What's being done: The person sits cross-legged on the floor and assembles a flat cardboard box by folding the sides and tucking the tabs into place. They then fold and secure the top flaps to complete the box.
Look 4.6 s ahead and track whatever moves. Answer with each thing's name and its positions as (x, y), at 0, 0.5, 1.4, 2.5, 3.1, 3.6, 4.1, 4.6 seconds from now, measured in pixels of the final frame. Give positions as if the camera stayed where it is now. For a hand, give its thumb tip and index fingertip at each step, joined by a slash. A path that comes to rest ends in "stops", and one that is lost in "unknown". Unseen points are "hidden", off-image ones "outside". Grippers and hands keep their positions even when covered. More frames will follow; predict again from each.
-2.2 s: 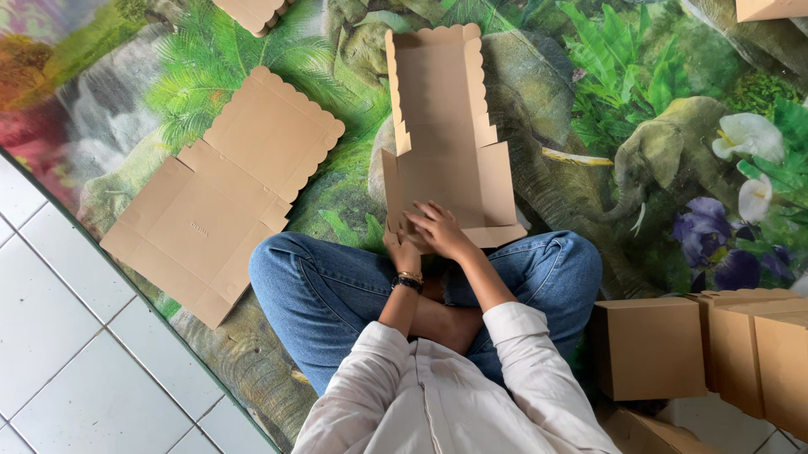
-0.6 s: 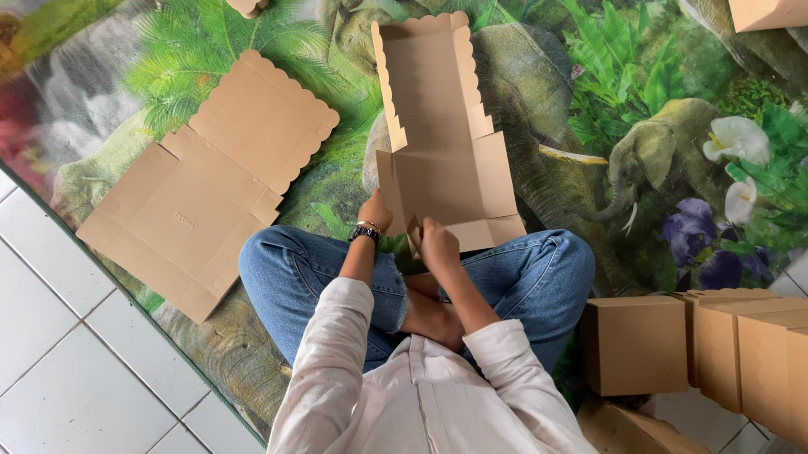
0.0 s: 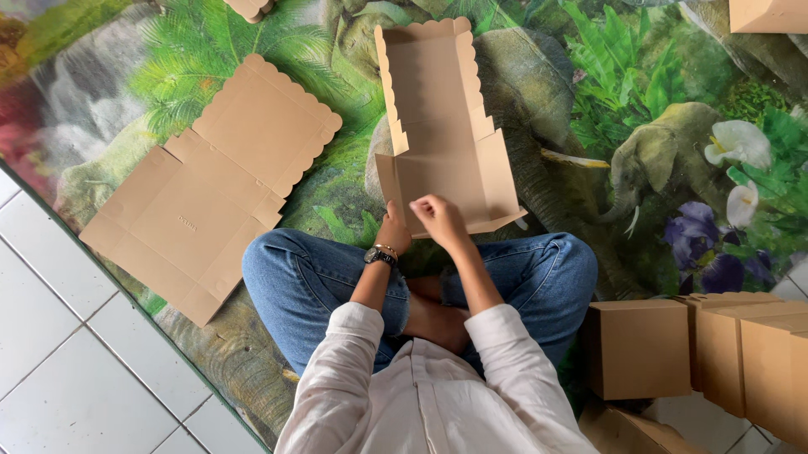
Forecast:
brown cardboard box with scalloped lid: (442, 139) (421, 136) stops
left hand: (404, 234)/(392, 204) (377, 222)/(364, 191) (444, 244)/(447, 242) (441, 226)/(437, 225) (385, 211)/(361, 189) (354, 197)/(352, 197) (438, 234)/(428, 222) (435, 243)/(433, 225)
right hand: (413, 204)/(416, 203) (481, 224)/(490, 216) (471, 221)/(473, 222) (443, 228)/(455, 231) (444, 206)/(449, 228) (447, 212)/(452, 212) (429, 222)/(439, 224) (429, 230)/(434, 227)

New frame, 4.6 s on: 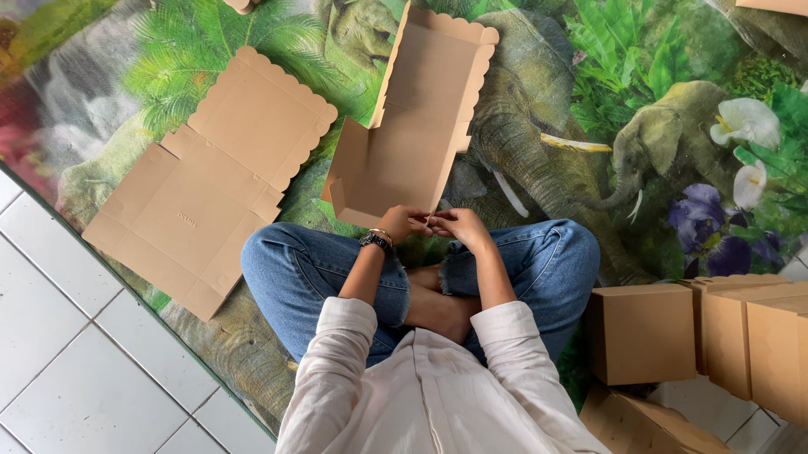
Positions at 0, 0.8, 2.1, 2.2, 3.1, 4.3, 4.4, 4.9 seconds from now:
left hand: (432, 233)/(430, 215) (422, 214)/(425, 211) (433, 216)/(426, 210) (432, 216)/(425, 210) (425, 212)/(426, 212) stops

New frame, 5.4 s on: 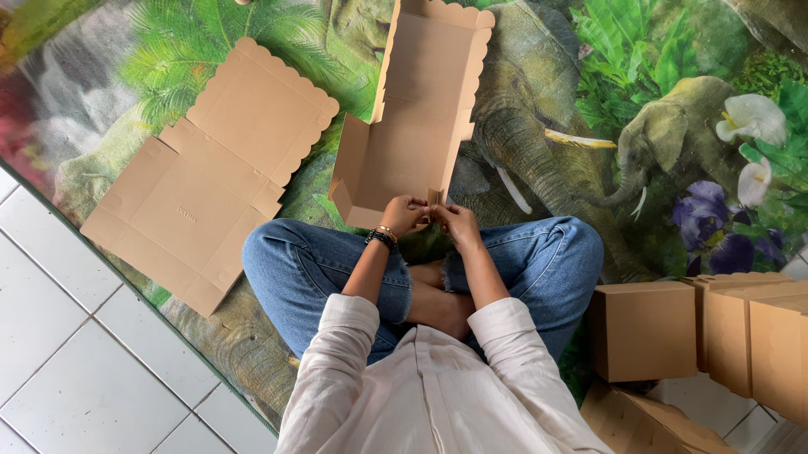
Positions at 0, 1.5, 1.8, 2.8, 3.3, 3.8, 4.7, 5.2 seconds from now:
left hand: (427, 210)/(425, 203) (431, 211)/(433, 205) (435, 212)/(436, 207) (435, 213)/(436, 207) (437, 213)/(440, 209) (442, 202)/(441, 203) (439, 215)/(440, 217) (441, 220)/(440, 214)
right hand: (432, 209)/(433, 212) (440, 208)/(441, 211) (443, 209)/(442, 211) (443, 213)/(443, 216) stops

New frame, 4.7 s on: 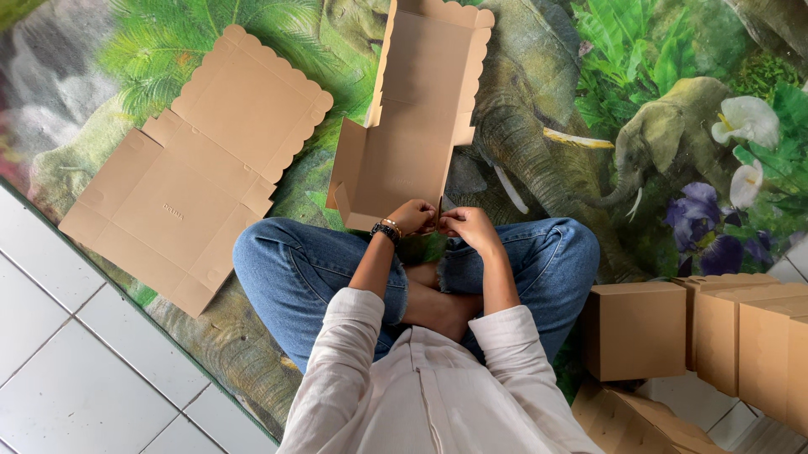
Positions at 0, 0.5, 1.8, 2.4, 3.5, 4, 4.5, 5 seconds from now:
brown cardboard box with scalloped lid: (413, 119) (412, 119) (414, 120) (416, 123) (425, 145) (441, 142) (453, 112) (453, 112)
left hand: (435, 214)/(436, 216) (438, 219)/(436, 213) (448, 191)/(432, 187) (447, 195)/(445, 178) (357, 178)/(325, 162) (369, 193)/(363, 201) (395, 201)/(397, 207) (398, 201)/(393, 201)
right hand: (439, 220)/(440, 218) (440, 218)/(440, 220) (434, 215)/(438, 234) (462, 141)/(471, 141) (469, 163)/(473, 166) (376, 239)/(393, 227) (402, 209)/(404, 207) (413, 204)/(414, 203)

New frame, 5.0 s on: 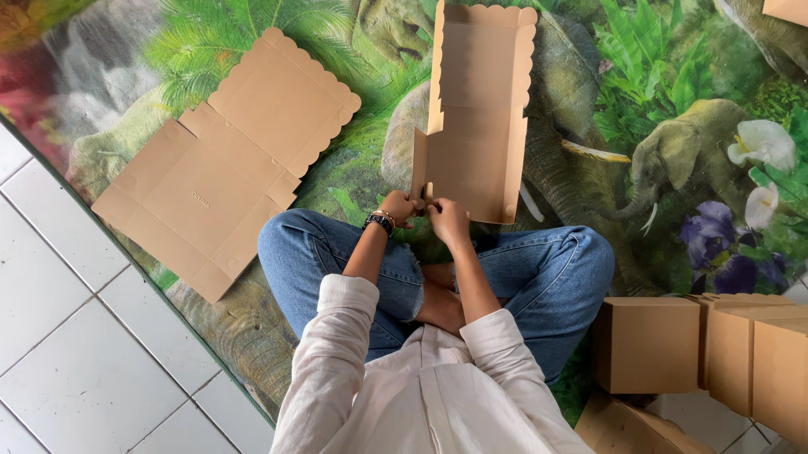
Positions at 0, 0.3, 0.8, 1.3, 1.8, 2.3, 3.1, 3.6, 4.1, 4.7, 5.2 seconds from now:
brown cardboard box with scalloped lid: (475, 119) (475, 119) (475, 121) (476, 122) (481, 124) (486, 128) (497, 127) (502, 129) (494, 128) (488, 131) (480, 136)
left hand: (416, 201)/(411, 201) (418, 202)/(413, 200) (428, 206)/(420, 206) (430, 208)/(422, 210) (428, 206)/(422, 205) (425, 207)/(418, 206) (432, 209)/(429, 208) (436, 209)/(431, 207) (433, 201)/(424, 201) (430, 220)/(419, 206) (427, 217)/(418, 216)

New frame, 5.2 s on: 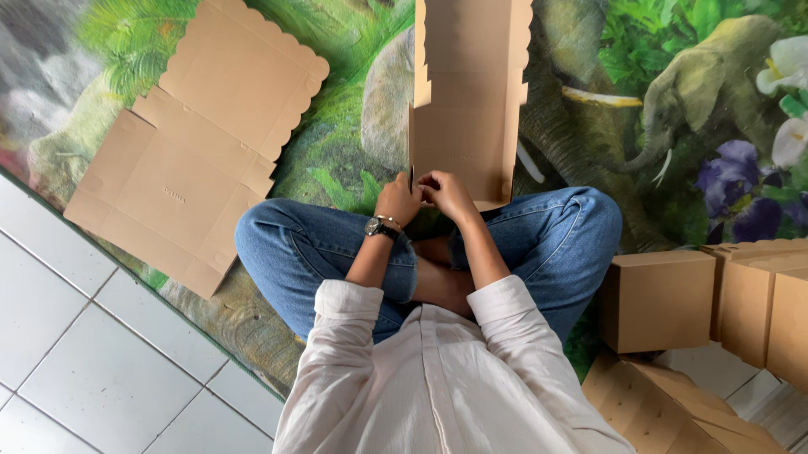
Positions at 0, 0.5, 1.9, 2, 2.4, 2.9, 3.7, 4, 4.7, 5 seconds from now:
brown cardboard box with scalloped lid: (467, 91) (465, 97) (464, 86) (464, 85) (464, 83) (457, 88) (447, 97) (445, 102) (447, 91) (441, 89)
left hand: (416, 189)/(407, 189) (418, 185)/(409, 187) (413, 186)/(407, 182) (415, 185)/(397, 173) (439, 83)/(404, 79) (418, 120)/(417, 124) (409, 139)/(404, 143) (404, 135)/(383, 111) (405, 132)/(405, 117) (413, 133)/(405, 131)
right hand: (417, 188)/(416, 183) (418, 184)/(414, 185) (429, 173)/(430, 167) (472, 136)/(473, 130) (506, 90)/(515, 97) (494, 104)/(496, 109) (482, 107)/(516, 90) (480, 105)/(506, 79) (474, 121)/(477, 96) (505, 71)/(476, 88)

